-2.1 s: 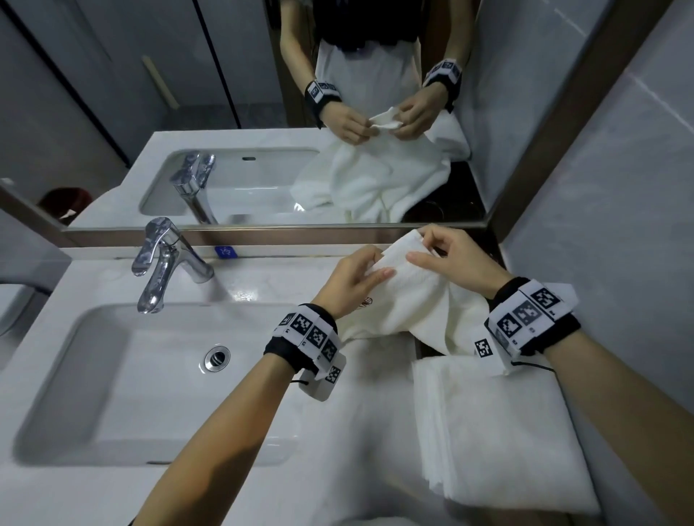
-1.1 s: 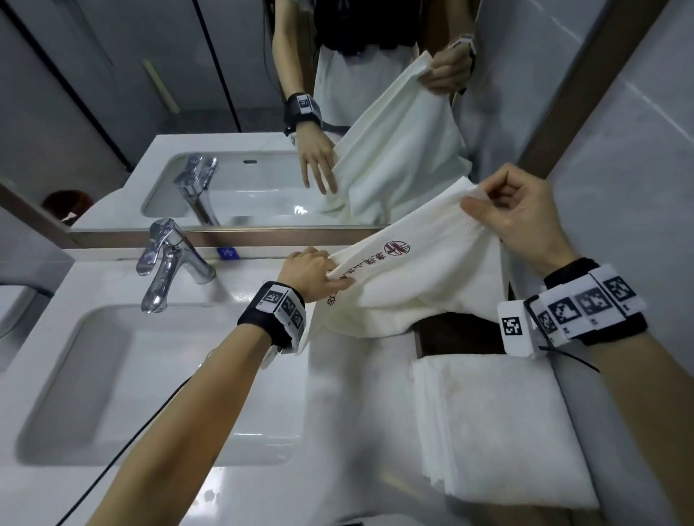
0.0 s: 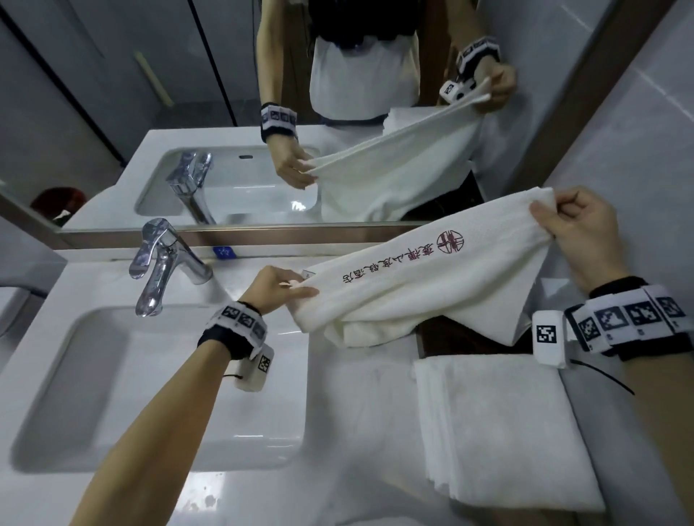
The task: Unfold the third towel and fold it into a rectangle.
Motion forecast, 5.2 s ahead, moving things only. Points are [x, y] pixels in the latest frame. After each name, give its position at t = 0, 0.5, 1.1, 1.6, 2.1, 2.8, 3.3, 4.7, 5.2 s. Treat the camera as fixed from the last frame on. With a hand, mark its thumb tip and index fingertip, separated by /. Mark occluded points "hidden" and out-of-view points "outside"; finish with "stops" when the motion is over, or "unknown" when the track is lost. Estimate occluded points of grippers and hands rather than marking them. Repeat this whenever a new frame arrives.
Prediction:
white towel with red logo: [428, 277] [413, 294] [397, 309] [398, 318] [421, 232] [407, 314] [404, 304] [412, 310] [407, 318]
left hand: [316, 293]/[312, 294] [300, 294]/[284, 298] [302, 293]/[299, 286] [301, 307]/[305, 319] [240, 174]/[244, 185] [281, 278]/[277, 280] [303, 255]/[293, 257] [310, 340]/[314, 338] [294, 281]/[284, 302]
right hand: [529, 202]/[545, 202] [513, 224]/[524, 223] [501, 251]/[503, 239] [490, 264]/[495, 273] [616, 140]/[600, 148] [535, 259]/[534, 261] [493, 242]/[496, 250] [516, 327]/[518, 325] [523, 270]/[529, 273]

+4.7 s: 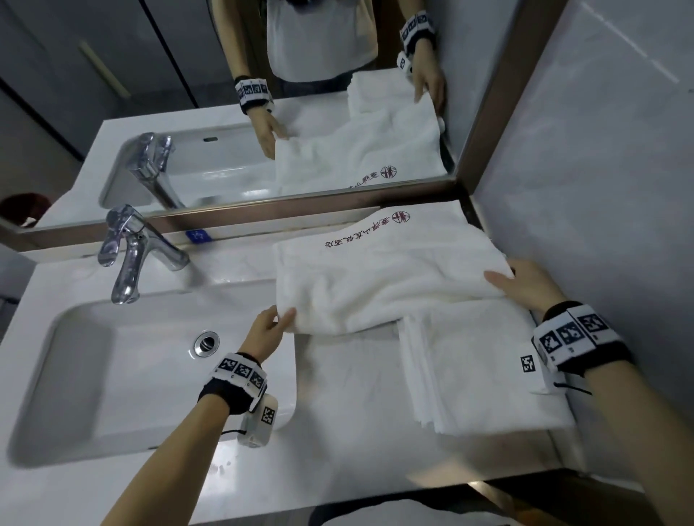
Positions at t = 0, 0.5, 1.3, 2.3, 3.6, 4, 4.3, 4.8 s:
white towel with red logo: [388, 269] [384, 276] [392, 293] [389, 302] stops
left hand: [292, 309]/[297, 307] [269, 253]/[261, 274] [282, 329]/[281, 326] [361, 326]/[353, 295] [414, 284]/[399, 231] [424, 284]/[419, 251] [428, 302]/[419, 269] [302, 367]/[275, 362]
right hand: [487, 273]/[489, 271] [489, 217]/[495, 221] [513, 283]/[515, 288] [434, 274]/[427, 252] [413, 309]/[413, 275] [443, 327]/[444, 291] [442, 348]/[450, 302] [515, 355]/[532, 322]

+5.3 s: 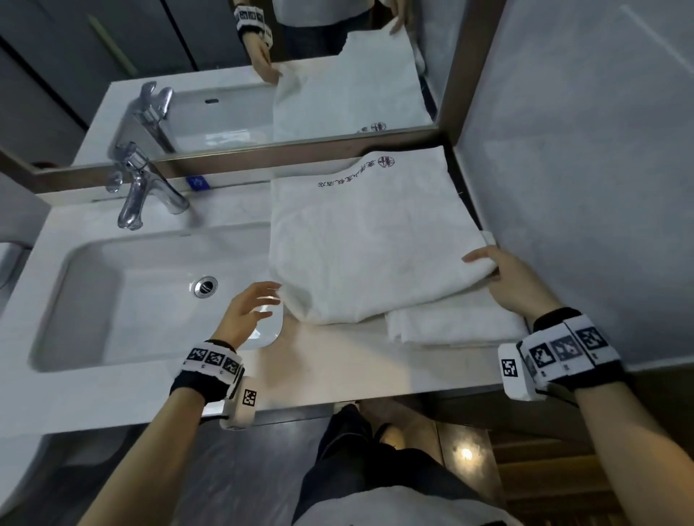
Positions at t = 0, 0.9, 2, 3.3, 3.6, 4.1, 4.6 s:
white towel with red logo: [371, 239] [352, 193] [348, 163] [350, 190] stops
left hand: [260, 314]/[280, 289] [239, 189]/[240, 195] [253, 159]/[248, 155] [266, 204]/[253, 208] [269, 210]/[258, 220] [267, 215]/[264, 220] [317, 194]/[311, 170]
right hand: [497, 281]/[464, 262] [446, 133]/[448, 145] [422, 123]/[421, 122] [423, 158]/[434, 155] [420, 161]/[435, 178] [424, 166]/[432, 173] [372, 170]/[368, 144]

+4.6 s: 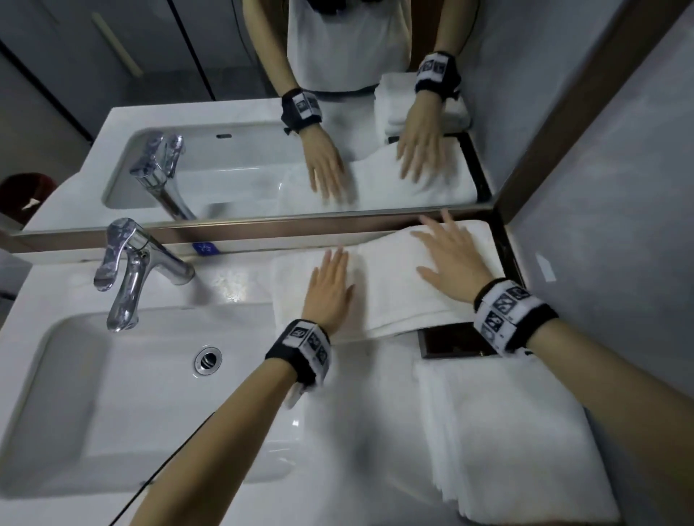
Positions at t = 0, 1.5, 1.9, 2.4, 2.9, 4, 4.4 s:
white towel with red logo: [385, 282] [406, 279] [403, 278] [339, 287] [344, 292] [412, 354] [536, 415]
left hand: [350, 283]/[343, 252] [403, 317]/[396, 257] [406, 326]/[395, 259] [275, 295]/[307, 315] [296, 288]/[301, 308] [346, 356]/[334, 346] [474, 421]/[448, 411]
right hand: [419, 265]/[415, 231] [475, 252]/[474, 249] [443, 242]/[434, 239] [322, 273]/[332, 265] [335, 275]/[330, 265] [459, 368]/[471, 339] [608, 439]/[635, 408]

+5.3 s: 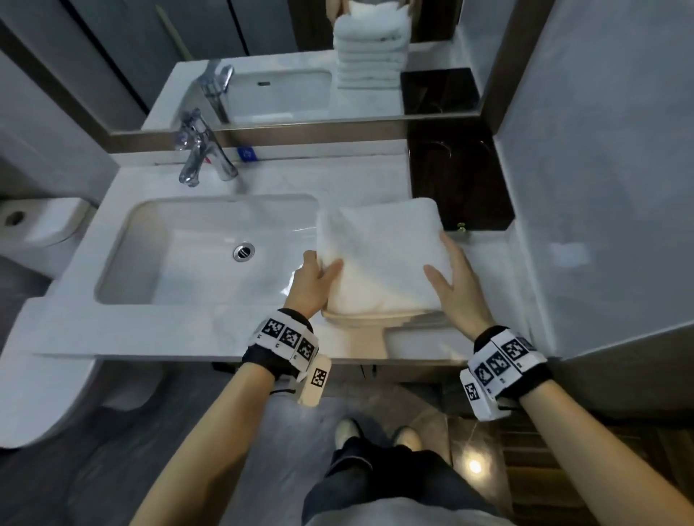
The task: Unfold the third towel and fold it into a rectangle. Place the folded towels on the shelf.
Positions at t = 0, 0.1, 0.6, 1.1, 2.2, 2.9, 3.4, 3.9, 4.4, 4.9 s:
white towel with red logo: [383, 258] [382, 261] [380, 261] [384, 261] [270, 347] outside outside outside outside outside
stack of folded white towels: [385, 304] [385, 305] [381, 302] [387, 297] hidden hidden outside outside outside outside
left hand: [338, 259]/[324, 264] [341, 265]/[320, 257] [373, 256]/[361, 224] [345, 261]/[330, 267] [220, 366]/[239, 372] outside outside outside outside outside
right hand: [428, 267]/[440, 234] [430, 269]/[444, 238] [394, 254]/[401, 223] [430, 259]/[420, 269] [313, 344]/[319, 341] outside outside outside outside outside

